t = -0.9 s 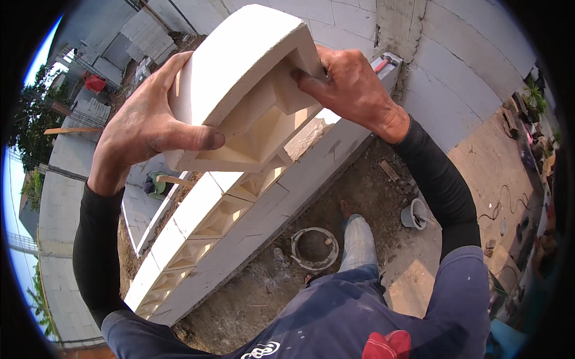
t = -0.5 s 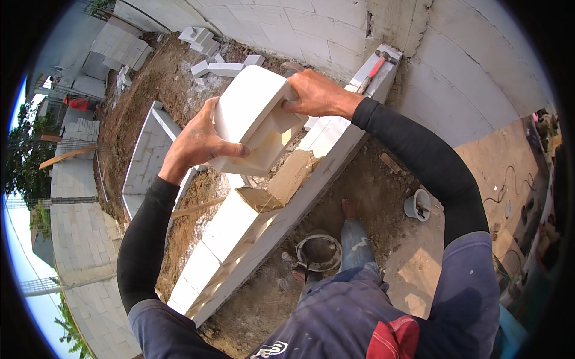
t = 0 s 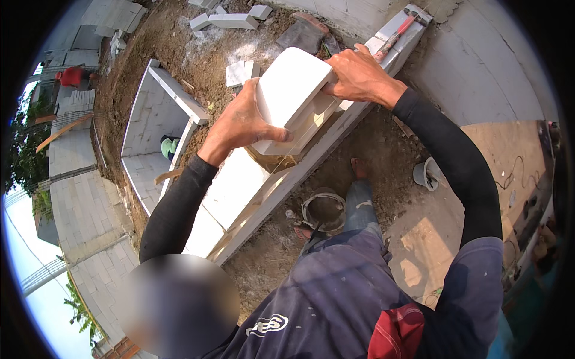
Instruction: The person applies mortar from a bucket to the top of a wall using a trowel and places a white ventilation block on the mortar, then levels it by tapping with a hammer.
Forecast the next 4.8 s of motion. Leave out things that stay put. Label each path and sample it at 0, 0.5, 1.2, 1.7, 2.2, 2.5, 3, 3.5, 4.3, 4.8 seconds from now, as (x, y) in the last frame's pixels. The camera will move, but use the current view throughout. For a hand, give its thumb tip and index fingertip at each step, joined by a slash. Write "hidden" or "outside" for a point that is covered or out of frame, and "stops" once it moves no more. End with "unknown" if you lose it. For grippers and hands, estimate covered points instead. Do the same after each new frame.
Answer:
white ventilation block: (292, 101) (296, 118) (297, 120) (299, 120) (301, 120) (294, 123) stops
left hand: (288, 139)/(259, 87) (292, 154)/(267, 98) (294, 157)/(272, 103) (292, 156)/(272, 102) (292, 156)/(268, 98) (286, 154)/(260, 100) (282, 179)/(256, 128) (277, 171)/(257, 129) (275, 175)/(257, 131) (275, 177)/(255, 134)
right hand: (334, 83)/(337, 76) (340, 96)/(342, 94) (343, 101)/(346, 98) (338, 105)/(340, 95) (354, 113)/(353, 100) (338, 116)/(337, 103) (335, 118)/(339, 103) (336, 118)/(340, 103) (340, 116)/(343, 99) (383, 42)/(407, 46)

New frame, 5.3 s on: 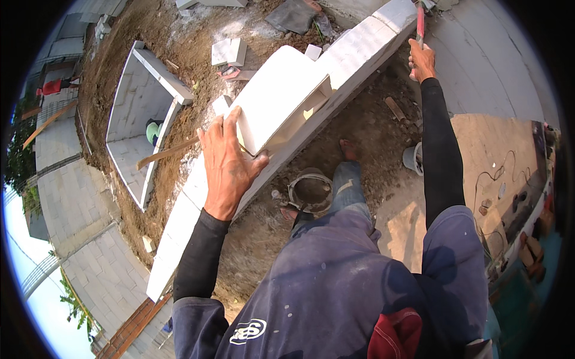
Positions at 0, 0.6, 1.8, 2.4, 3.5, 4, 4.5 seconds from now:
red-handled hammer: (420, 34) (407, 204) (424, 182) (315, 159) (365, 64) (279, 145) (152, 219)
left hand: (261, 157)/(237, 110) (259, 147)/(237, 104) (267, 151)/(243, 106) (272, 152)/(245, 107) (272, 157)/(247, 109) (276, 156)/(239, 113) (241, 116)/(241, 110)
right hand: (409, 42)/(411, 50) (431, 181)/(422, 168) (477, 214)/(467, 209) (461, 182)/(455, 167) (506, 78)/(471, 69) (439, 163)/(426, 126) (168, 187)/(217, 134)

